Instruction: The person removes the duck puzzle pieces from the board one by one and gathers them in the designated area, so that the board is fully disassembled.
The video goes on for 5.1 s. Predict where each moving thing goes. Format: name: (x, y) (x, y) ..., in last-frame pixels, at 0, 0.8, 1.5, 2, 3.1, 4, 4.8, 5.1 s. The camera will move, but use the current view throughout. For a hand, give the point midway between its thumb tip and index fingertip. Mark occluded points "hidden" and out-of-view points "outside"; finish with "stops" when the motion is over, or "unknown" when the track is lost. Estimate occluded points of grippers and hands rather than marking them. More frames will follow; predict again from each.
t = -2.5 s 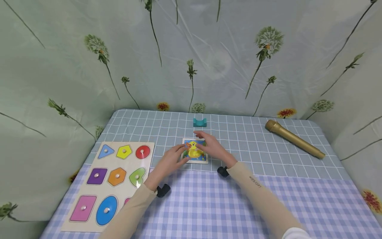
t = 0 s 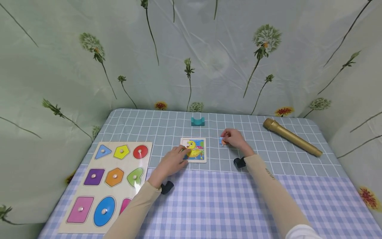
puzzle piece with duck head: (193, 143) (193, 143) (193, 143) (193, 144) (232, 141) hidden (231, 142) (231, 142)
left hand: (188, 157) (190, 157) (191, 158) (190, 158) (192, 157) stops
right hand: (222, 138) (199, 140) (192, 145) (192, 144) (233, 139) (213, 139) (198, 146) (198, 141)

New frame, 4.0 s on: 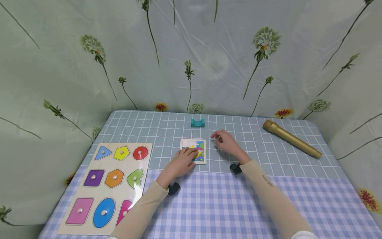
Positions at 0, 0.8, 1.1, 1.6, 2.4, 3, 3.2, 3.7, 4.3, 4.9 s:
blue and green corner puzzle piece: (201, 144) (201, 145) (200, 144) (216, 140) (239, 143) stops
puzzle piece with duck tail: (201, 151) (201, 151) (201, 151) (201, 151) (201, 151) (201, 151) (201, 151) (201, 150) (202, 149) (242, 153)
right hand: (213, 140) (198, 147) (198, 142) (215, 138) (241, 142) (218, 142) (204, 147) (200, 150) (200, 147) (243, 151)

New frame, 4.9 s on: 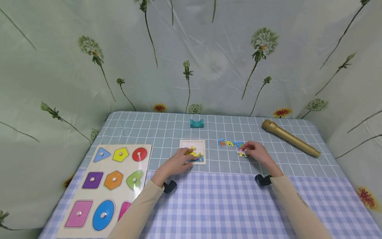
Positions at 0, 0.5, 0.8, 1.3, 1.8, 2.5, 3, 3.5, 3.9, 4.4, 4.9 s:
yellow duck body puzzle piece: (193, 149) (193, 149) (193, 149) (193, 149) (192, 152) (197, 150) (228, 150) stops
left hand: (194, 161) (194, 161) (194, 161) (186, 162) (185, 162) (185, 163) (185, 163) (186, 162) (185, 163) (182, 163) (181, 163)
right hand: (242, 151) (241, 150) (240, 151) (203, 148) (194, 152) (197, 146) (229, 146) (230, 148) (227, 147) (195, 150) (186, 152)

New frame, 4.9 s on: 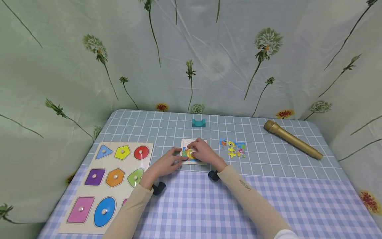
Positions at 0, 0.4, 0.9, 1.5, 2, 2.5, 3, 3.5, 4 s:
puzzle piece with duck chest: (187, 151) (187, 150) (204, 149) (222, 151) stops
blue water corner puzzle piece: (201, 158) (201, 158) (201, 158) (201, 158) (201, 158) (200, 158) (202, 157) (223, 157) (240, 162)
right hand: (188, 152) (187, 149) (204, 147) (223, 149) (221, 149) (201, 157) (200, 155) (223, 153) (240, 159)

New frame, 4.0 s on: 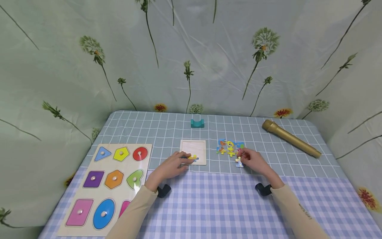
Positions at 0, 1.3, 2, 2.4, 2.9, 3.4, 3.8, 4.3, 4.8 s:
puzzle piece with duck belly: (193, 158) (192, 158) (194, 157) (217, 158) (227, 160) stops
left hand: (189, 165) (182, 165) (182, 165) (182, 165) (182, 165) (182, 165) (179, 167) stops
right hand: (239, 159) (193, 158) (195, 156) (218, 156) (228, 159) (210, 157) (190, 154) (185, 157) (192, 151)

